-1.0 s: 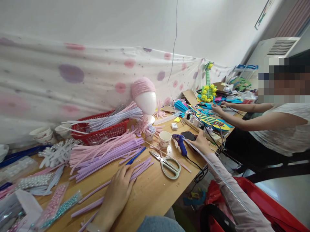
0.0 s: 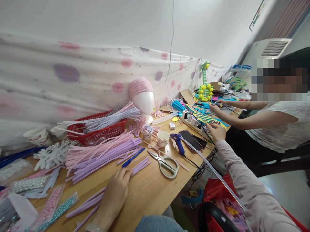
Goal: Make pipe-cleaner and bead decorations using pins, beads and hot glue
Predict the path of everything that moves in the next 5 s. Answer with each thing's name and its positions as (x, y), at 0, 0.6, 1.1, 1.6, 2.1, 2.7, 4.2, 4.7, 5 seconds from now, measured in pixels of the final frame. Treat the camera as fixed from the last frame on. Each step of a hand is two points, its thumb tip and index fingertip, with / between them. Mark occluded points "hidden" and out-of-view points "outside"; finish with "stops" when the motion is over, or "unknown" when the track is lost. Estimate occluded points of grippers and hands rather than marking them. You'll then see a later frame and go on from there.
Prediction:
right hand: (206, 123)/(206, 126) (206, 124)/(203, 126) (186, 141)/(194, 132) (181, 137)/(190, 132) (181, 137)/(190, 135) (186, 135)/(191, 134) (182, 138)/(188, 134) unknown

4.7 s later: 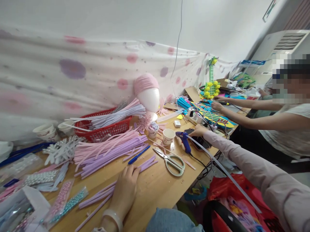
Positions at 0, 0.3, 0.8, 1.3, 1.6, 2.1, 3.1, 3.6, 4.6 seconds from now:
small bunch of purple pipe cleaners: (121, 181) (121, 181) (121, 181) (121, 181) (121, 182) (123, 181) (122, 182) (124, 182) (130, 183)
left hand: (131, 178)/(142, 169) (132, 177)/(141, 169) (132, 177)/(142, 169) (132, 177)/(142, 170) (133, 176)/(142, 170) (134, 177)/(143, 171) (136, 177)/(144, 173) (138, 176)/(142, 170) (114, 187)/(118, 190)

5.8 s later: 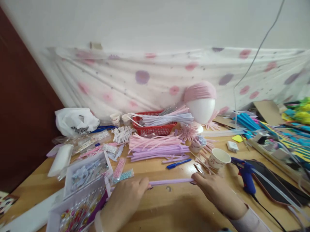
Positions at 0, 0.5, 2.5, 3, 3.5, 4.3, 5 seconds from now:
small bunch of purple pipe cleaners: (162, 182) (150, 166) (156, 173) stops
left hand: (145, 185)/(144, 191) (146, 164)/(145, 163) (156, 117)/(155, 114) (169, 114)/(168, 112) (177, 118)/(176, 115) (171, 120)/(170, 117) (169, 120)/(165, 120)
right hand: (196, 178)/(195, 184) (203, 176)/(187, 161) unknown

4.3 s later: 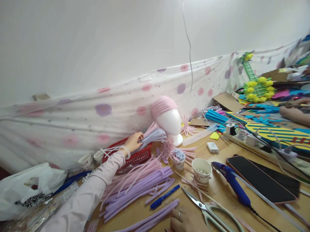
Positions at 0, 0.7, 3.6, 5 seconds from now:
left hand: (144, 143)/(144, 139) (142, 144)/(139, 144) unknown
right hand: (166, 226)/(175, 231) (168, 229)/outside (163, 231)/outside (150, 141)/(150, 140)

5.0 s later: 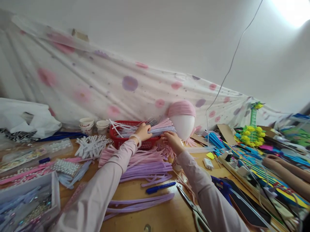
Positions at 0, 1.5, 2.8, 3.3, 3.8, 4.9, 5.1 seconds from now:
left hand: (152, 131)/(151, 128) (154, 131)/(150, 129) (156, 131)/(153, 127) (153, 135)/(149, 129) (149, 131)/(147, 127) (145, 149)/(141, 150) (145, 153)/(140, 152)

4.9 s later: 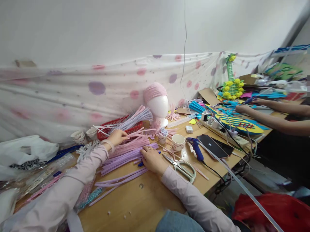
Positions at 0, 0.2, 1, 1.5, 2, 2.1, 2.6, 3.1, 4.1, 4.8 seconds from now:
small bunch of pink pipe cleaners: (129, 135) (130, 136) (124, 116) (139, 140) (137, 153) (137, 153) (139, 154) (142, 153) (145, 152) (148, 156)
left hand: (130, 138)/(127, 140) (131, 141)/(127, 142) (126, 120)/(126, 121) (141, 144)/(140, 138) (134, 162)/(135, 168) (133, 165)/(135, 170) (136, 164)/(136, 172) (138, 156)/(137, 169) (137, 180)/(140, 184) (143, 196)/(153, 196)
right hand: (144, 158)/(140, 155) (144, 158)/(140, 154) (143, 149)/(139, 148) (140, 138)/(143, 144) (151, 141)/(152, 145) (153, 141)/(153, 144) (143, 150)/(143, 153) (134, 165)/(137, 167) (137, 155)/(141, 165) (138, 160)/(145, 182)

